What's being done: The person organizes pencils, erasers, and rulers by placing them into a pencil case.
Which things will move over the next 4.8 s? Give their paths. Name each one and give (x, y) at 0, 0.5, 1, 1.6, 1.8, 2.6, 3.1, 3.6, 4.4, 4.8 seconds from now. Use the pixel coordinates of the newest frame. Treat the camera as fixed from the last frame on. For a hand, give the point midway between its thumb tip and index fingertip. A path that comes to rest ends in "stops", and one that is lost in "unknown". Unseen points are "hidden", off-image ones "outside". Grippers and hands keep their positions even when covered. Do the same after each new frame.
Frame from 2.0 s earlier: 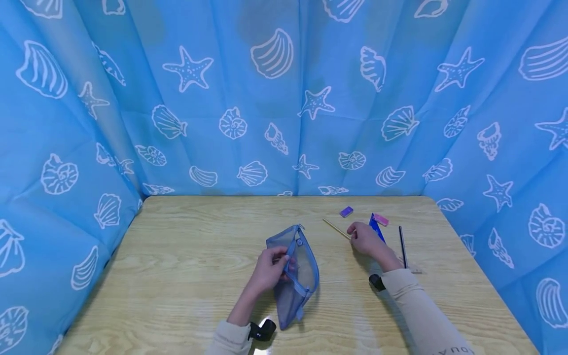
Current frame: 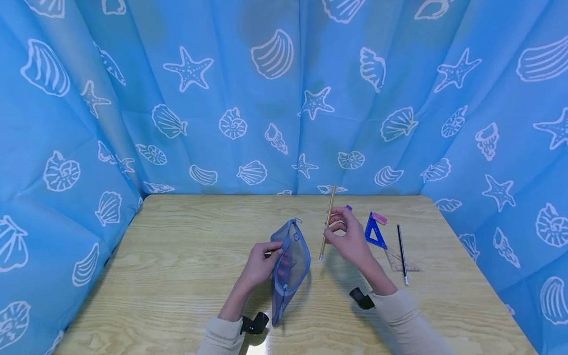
yellow pencil: (328, 224) (321, 227) (310, 240) (308, 244) (307, 246) (301, 257) (297, 255) stops
right hand: (329, 220) (324, 219) (314, 227) (311, 230) (310, 231) (303, 233) (298, 236) (300, 226) (296, 232) (296, 234)

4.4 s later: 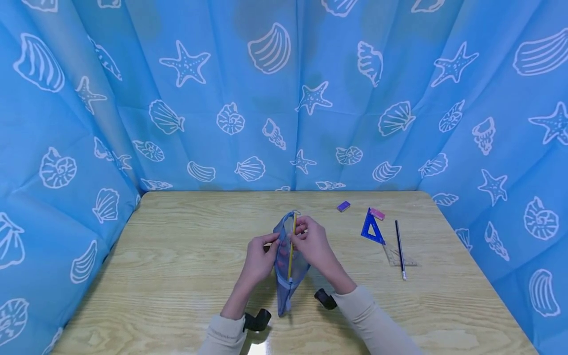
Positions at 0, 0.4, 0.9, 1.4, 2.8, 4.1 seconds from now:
blue mesh pencil case: (290, 261) (290, 260) (290, 260) (288, 257) (279, 257) (274, 257)
yellow pencil: (292, 248) (292, 248) (292, 249) (278, 242) stops
left hand: (285, 235) (285, 234) (286, 233) (283, 231) (275, 234) (269, 236)
right hand: (295, 227) (295, 230) (295, 230) (306, 229) (374, 225) (366, 226)

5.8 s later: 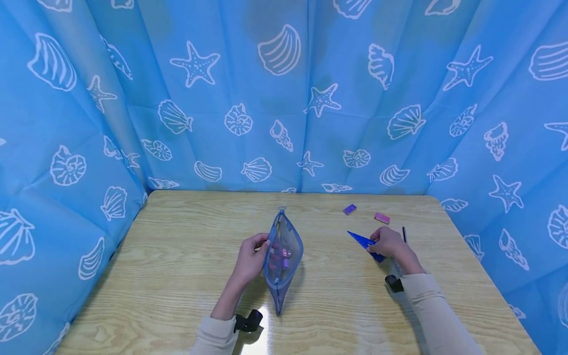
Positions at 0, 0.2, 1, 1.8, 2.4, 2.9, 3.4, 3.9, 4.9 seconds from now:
blue triangle ruler: (368, 246) (369, 246) (369, 248) (357, 246) (338, 250) (327, 242) (312, 243) (306, 245) (300, 247)
right hand: (372, 241) (371, 241) (369, 242) (359, 237) (339, 239) (330, 233) (318, 233) (311, 235) (305, 236)

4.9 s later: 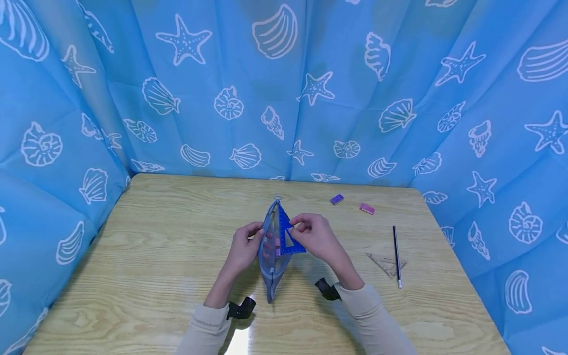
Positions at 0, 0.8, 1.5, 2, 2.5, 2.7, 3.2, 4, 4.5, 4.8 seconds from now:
blue triangle ruler: (288, 237) (283, 238) (283, 240) (282, 241) (277, 244) (276, 249) stops
right hand: (293, 226) (288, 227) (288, 227) (287, 227) (282, 231) (281, 231) (298, 223) (339, 237) (357, 238) (364, 240)

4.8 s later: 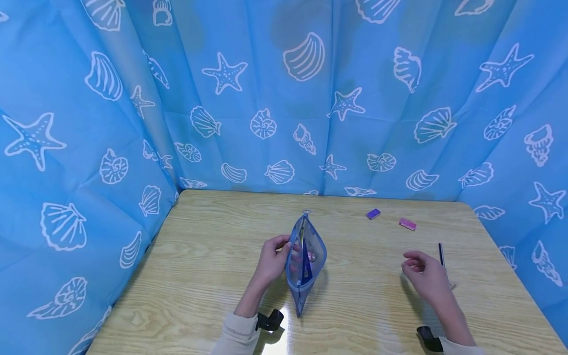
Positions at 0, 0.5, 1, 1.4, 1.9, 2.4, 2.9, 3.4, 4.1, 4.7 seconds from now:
dark blue pencil: (442, 258) (442, 258) (442, 258) (442, 281) (445, 282) (444, 280) (432, 271) (415, 260) (367, 233) (335, 223)
right hand: (402, 257) (427, 258) (442, 266) (443, 268) (444, 268) (440, 261) (432, 255) (416, 245) (371, 222) (340, 209)

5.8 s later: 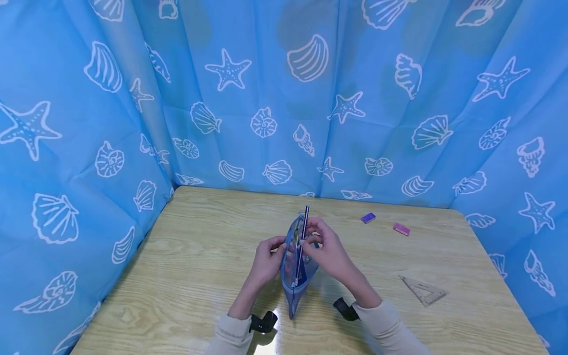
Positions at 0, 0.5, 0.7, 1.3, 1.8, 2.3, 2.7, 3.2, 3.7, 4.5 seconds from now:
dark blue pencil: (301, 247) (298, 257) stops
right hand: (305, 231) (302, 235) (303, 236) (303, 230) (321, 231) (353, 245) (381, 265) (417, 289) stops

